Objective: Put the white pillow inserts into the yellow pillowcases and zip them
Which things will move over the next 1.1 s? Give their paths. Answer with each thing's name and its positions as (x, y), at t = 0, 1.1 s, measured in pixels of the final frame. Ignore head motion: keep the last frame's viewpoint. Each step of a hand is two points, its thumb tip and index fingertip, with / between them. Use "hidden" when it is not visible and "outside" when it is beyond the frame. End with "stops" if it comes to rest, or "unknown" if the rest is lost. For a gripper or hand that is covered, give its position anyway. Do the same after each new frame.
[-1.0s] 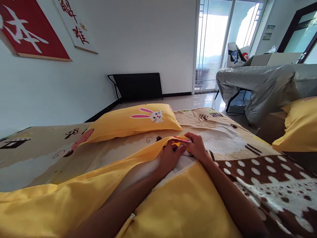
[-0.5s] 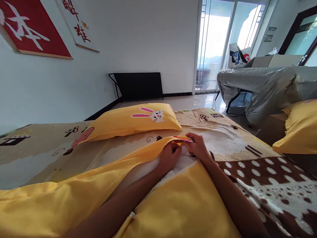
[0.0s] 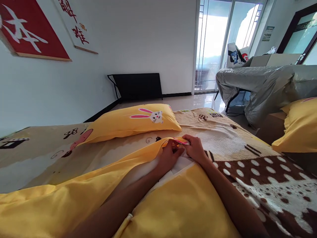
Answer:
right hand: (182, 143)/(179, 143) (188, 142)/(186, 145)

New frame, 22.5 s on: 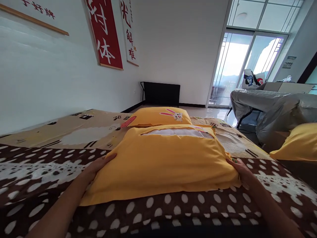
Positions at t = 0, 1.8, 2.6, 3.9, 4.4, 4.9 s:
yellow rabbit-print pillowcase: (166, 162) (170, 154) (169, 156) (173, 149) (172, 153) (171, 154)
white pillow insert: (176, 134) (175, 140) (174, 137) (174, 130) (174, 140) (173, 141)
left hand: (120, 154)/(118, 160) (134, 127)/(130, 130) (140, 138)/(141, 134) (152, 130)/(151, 127) unknown
right hand: (225, 159)/(227, 164) (209, 134)/(209, 134) (214, 148)/(213, 143) (201, 133)/(199, 129) (195, 130)/(193, 134) (208, 130)/(208, 131)

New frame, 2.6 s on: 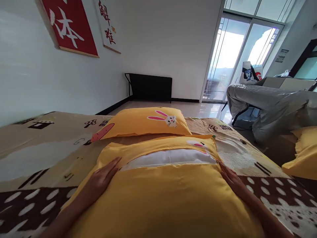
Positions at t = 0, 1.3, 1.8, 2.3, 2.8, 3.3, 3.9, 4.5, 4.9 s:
yellow rabbit-print pillowcase: (163, 192) (170, 192) (167, 177) (166, 183) (167, 186) (165, 187) (162, 173) (165, 185) (166, 189)
white pillow insert: (169, 158) (170, 156) (169, 156) (168, 163) (171, 162) (173, 166) (181, 195) (176, 172) (179, 169)
left hand: (116, 167)/(120, 157) (133, 161)/(133, 151) unknown
right hand: (223, 171)/(220, 161) (210, 158)/(204, 147) (196, 142)/(193, 145) (212, 142)/(211, 141) (192, 155)/(188, 149) (199, 148)/(195, 149) (202, 177)/(201, 167) (202, 165)/(198, 167) (196, 161)/(193, 163)

